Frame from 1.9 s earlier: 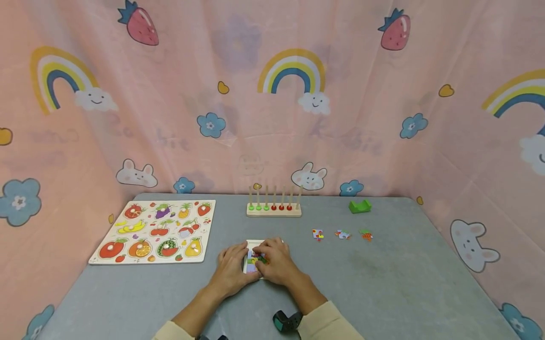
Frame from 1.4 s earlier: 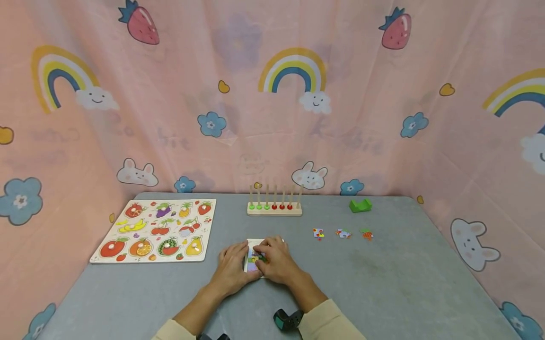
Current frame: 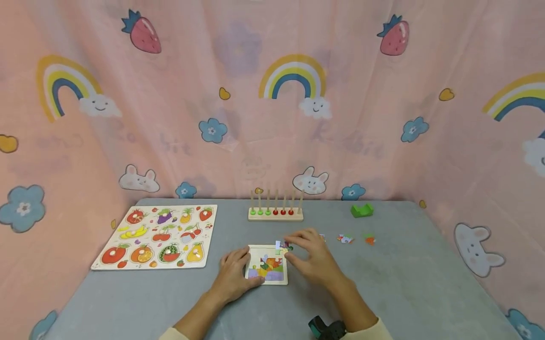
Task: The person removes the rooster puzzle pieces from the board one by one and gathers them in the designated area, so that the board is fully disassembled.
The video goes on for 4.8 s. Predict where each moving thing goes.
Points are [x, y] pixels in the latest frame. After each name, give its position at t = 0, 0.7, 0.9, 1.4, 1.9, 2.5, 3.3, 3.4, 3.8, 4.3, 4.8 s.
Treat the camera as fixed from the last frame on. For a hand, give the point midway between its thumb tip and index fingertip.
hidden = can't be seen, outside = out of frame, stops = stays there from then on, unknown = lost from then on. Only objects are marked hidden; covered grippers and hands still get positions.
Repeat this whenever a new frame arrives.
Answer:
lavender, green and purple edge puzzle piece: [283, 246] [318, 244] [322, 245] [323, 253] [323, 263] stops
right hand: [291, 246] [326, 244] [331, 246] [332, 253] [334, 259] [333, 252] [301, 231] [295, 231] [277, 239] [275, 252] [273, 260]

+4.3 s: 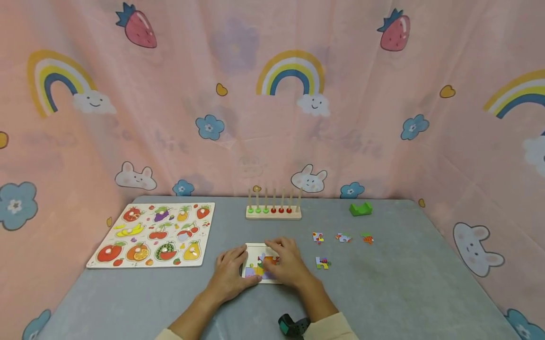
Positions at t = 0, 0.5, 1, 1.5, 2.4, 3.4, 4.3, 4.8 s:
green and multicolored center puzzle piece: [261, 262] [262, 262] [263, 262] [263, 260] [264, 256] [287, 248] [328, 244] [350, 248]
right hand: [273, 250] [271, 259] [274, 260] [276, 257] [274, 255] [297, 248] [336, 244] [358, 248]

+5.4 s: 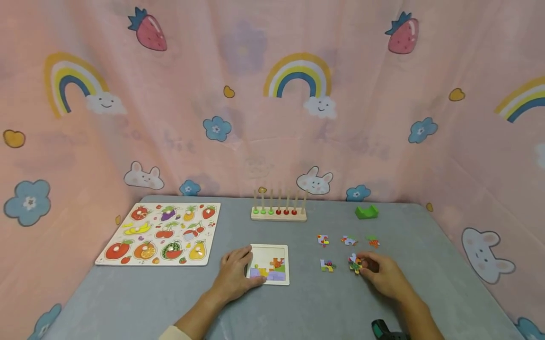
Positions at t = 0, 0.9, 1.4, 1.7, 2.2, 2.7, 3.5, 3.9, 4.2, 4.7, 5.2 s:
orange and white edge puzzle piece: [278, 263] [278, 263] [278, 263] [278, 263] [278, 263] [278, 263] [277, 262] [277, 262] [279, 261] [277, 257] [283, 249]
right hand: [364, 262] [363, 248] [340, 240] [323, 238] [299, 238] [290, 250] [287, 264] [289, 262] [290, 260] [288, 256] [294, 248]

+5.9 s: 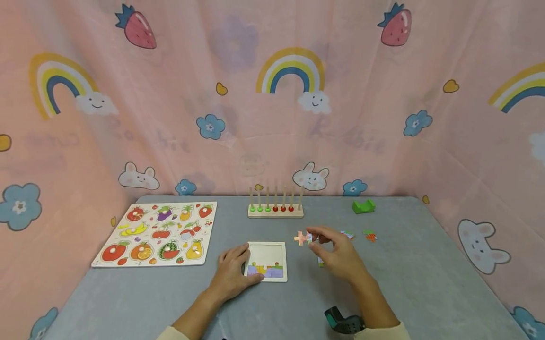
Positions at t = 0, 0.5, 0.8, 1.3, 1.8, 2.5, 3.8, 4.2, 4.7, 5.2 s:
orange and white edge puzzle piece: [303, 238] [332, 236] [347, 237] [363, 240] [375, 245] [377, 257] stops
right hand: [314, 236] [341, 234] [357, 234] [373, 236] [384, 241] [386, 251] [376, 234] [347, 232] [311, 231] [282, 237]

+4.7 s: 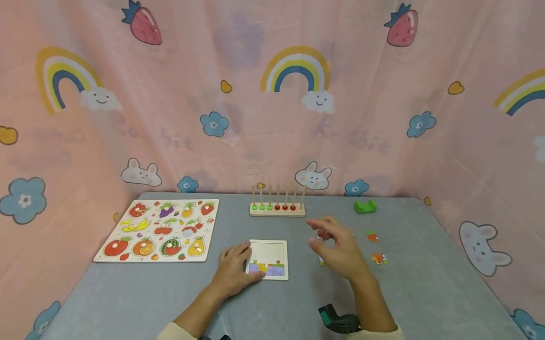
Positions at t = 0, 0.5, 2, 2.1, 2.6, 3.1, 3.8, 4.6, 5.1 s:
right hand: [313, 230] [284, 236] [266, 259] [265, 261] [267, 261] [263, 261] [266, 263] [265, 264] [273, 255]

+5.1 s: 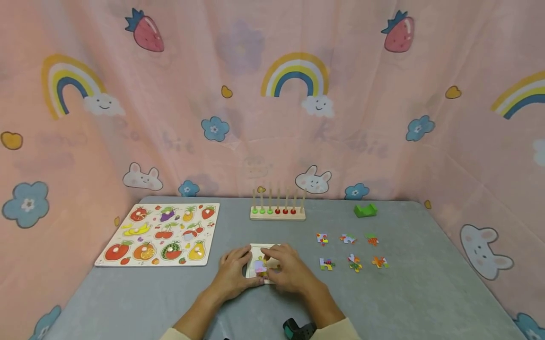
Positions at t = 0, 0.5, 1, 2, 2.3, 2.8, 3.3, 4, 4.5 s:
purple corner puzzle piece with yellow tab: [261, 265] [283, 259] [313, 260] [331, 281] [331, 285] [330, 286] [330, 286] [327, 289] hidden
right hand: [273, 259] [295, 253] [323, 255] [343, 274] [342, 277] [340, 280] [339, 280] [326, 267] [291, 254]

